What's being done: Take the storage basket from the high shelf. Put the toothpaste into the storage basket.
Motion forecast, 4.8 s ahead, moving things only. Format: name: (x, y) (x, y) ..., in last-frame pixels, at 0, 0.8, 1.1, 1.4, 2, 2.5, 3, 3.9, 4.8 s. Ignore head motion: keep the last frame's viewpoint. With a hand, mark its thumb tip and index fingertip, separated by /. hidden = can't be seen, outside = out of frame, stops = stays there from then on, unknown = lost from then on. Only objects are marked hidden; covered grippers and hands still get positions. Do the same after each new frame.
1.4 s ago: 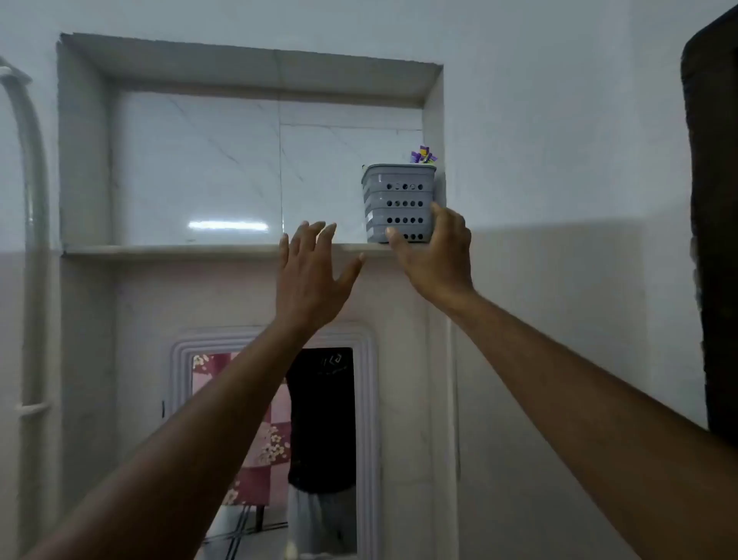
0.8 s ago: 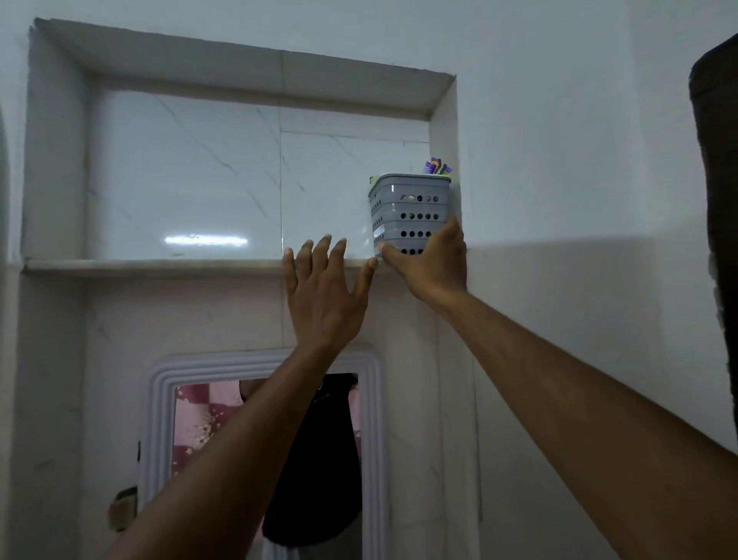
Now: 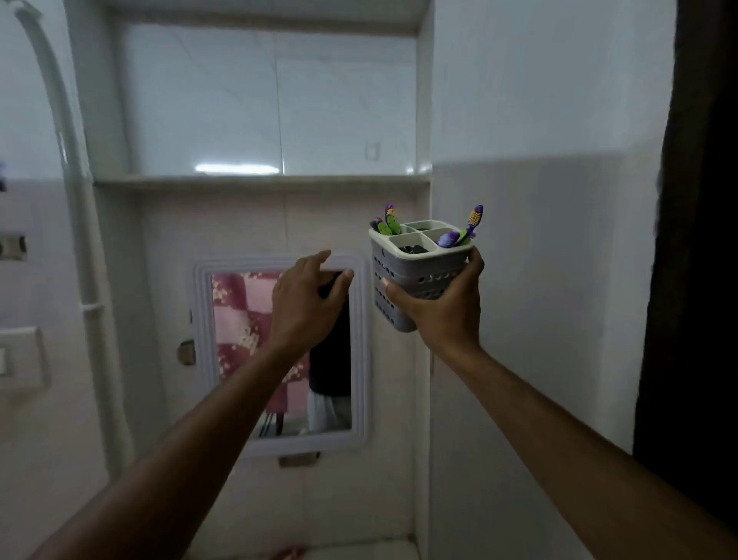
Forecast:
gray perforated storage basket with toothbrushes: (420, 275) outside outside outside outside outside outside outside outside
left hand: (349, 272)/(331, 253) outside outside outside outside outside outside outside outside
right hand: (384, 283)/(458, 242) outside/(419, 544) outside outside outside outside outside outside outside

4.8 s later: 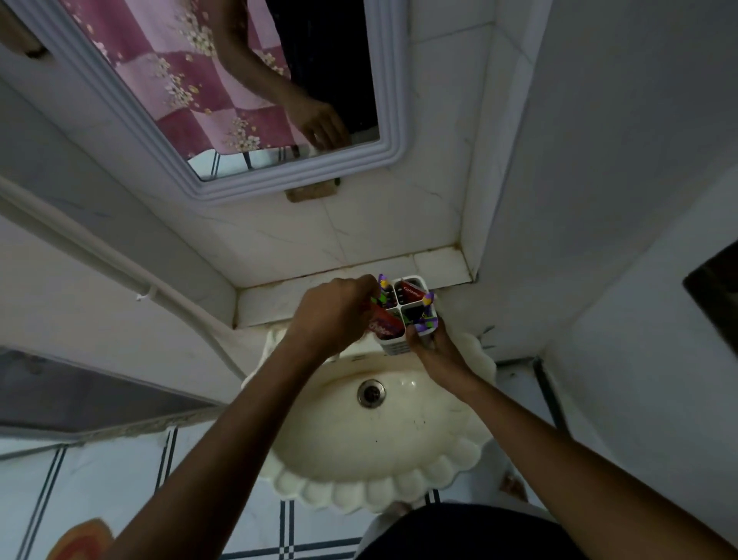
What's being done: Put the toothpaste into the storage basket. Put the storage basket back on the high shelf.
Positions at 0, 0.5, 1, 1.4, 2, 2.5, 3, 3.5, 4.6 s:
gray perforated storage basket with toothbrushes: (404, 313) (410, 313) (406, 313) (404, 310) (426, 318) (528, 171) hidden hidden hidden
purple and red toothpaste tube with white cap: (409, 290) (413, 289) (409, 289) (414, 288) (431, 271) outside hidden hidden hidden
red-orange toothpaste tube: (384, 322) (394, 322) (389, 324) (392, 321) (410, 288) (506, 13) hidden hidden hidden
left hand: (373, 304)/(374, 288) (384, 311)/(380, 296) (380, 307)/(379, 303) (356, 300)/(346, 279) (353, 305)/(338, 276) (364, 202)/(319, 143) unknown
right hand: (405, 326)/(412, 306) (410, 327)/(415, 309) (403, 334)/(428, 314) (369, 338)/(439, 300) (395, 322)/(463, 281) (477, 147)/(617, 18) unknown

